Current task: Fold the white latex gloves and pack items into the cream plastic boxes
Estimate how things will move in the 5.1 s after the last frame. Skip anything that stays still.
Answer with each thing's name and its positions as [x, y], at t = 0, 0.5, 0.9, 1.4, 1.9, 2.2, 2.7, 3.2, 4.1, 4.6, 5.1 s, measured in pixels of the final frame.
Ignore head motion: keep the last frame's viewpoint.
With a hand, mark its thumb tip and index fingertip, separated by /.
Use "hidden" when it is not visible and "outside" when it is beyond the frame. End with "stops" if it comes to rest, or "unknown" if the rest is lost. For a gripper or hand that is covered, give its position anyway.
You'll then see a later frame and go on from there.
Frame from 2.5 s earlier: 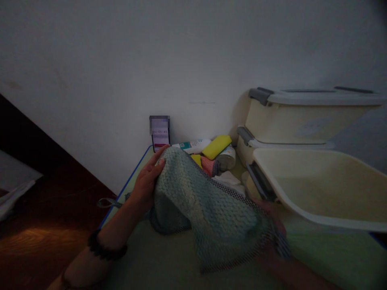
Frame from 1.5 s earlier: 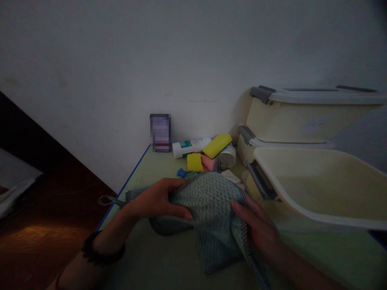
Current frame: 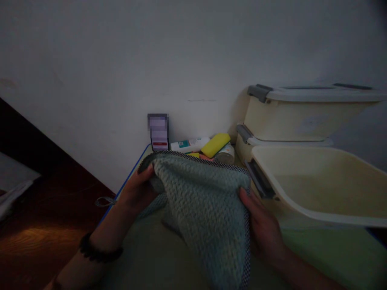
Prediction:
green cloth with checkered trim: [206, 211] [198, 213] [207, 214] [212, 215] [208, 222] [208, 223] [208, 224] [208, 224] [209, 225] [210, 226] [225, 201]
green cloth with gray trim: [154, 206] [154, 206] [154, 206] [154, 206] [154, 206] [143, 209] [175, 173] [169, 165] [170, 176] [181, 186] [154, 188]
left hand: [158, 166]/[160, 165] [161, 161]/[169, 161] [168, 159]/[170, 163] [175, 180]/[177, 171] [170, 196]/[166, 184] [160, 194]/[162, 189] [176, 189]/[174, 190] [164, 166]/[165, 169] [164, 161]/[168, 169] [164, 163]/[163, 164] [154, 169]/[158, 162]
right hand: [241, 186]/[230, 181] [230, 202]/[222, 192] [237, 185]/[226, 184] [244, 179]/[226, 178] [237, 181]/[218, 180] [236, 182]/[219, 183] [234, 183]/[220, 184] [235, 184]/[219, 182] [234, 184]/[218, 187] [234, 185]/[218, 188] [261, 142]/[237, 144]

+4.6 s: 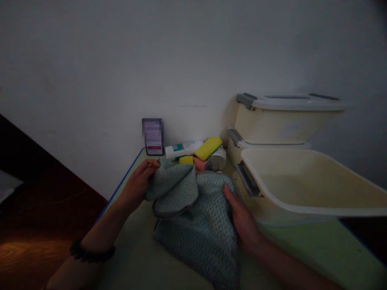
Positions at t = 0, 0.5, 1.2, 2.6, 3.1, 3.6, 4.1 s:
green cloth with checkered trim: [203, 226] [214, 200] [216, 195] [218, 210] [185, 184] [198, 198] [193, 224]
green cloth with gray trim: [174, 188] [148, 191] [160, 202] [153, 212] stops
left hand: [158, 166]/[158, 168] [148, 173]/[152, 166] [161, 178]/[161, 158] [191, 198]/[191, 184] [160, 164]/[167, 165] [168, 177]/[163, 181] [166, 188]/[172, 172]
right hand: [224, 186]/[210, 189] [243, 147]/[224, 148] [235, 148]/[216, 148] [234, 168]/[216, 167] [212, 176]/[209, 170] [218, 175]/[209, 172] [215, 172]/[190, 198]

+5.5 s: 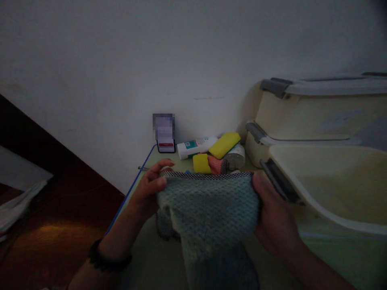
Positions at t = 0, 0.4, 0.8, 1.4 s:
green cloth with checkered trim: [210, 226] [204, 224] [206, 226] [211, 240]
left hand: [168, 181]/[171, 167] [171, 173]/[167, 165] [175, 165]/[168, 163] [208, 196]/[203, 198]
right hand: [252, 174]/[237, 172] [240, 174]/[234, 172] [242, 178]/[238, 177] [219, 201]/[218, 196]

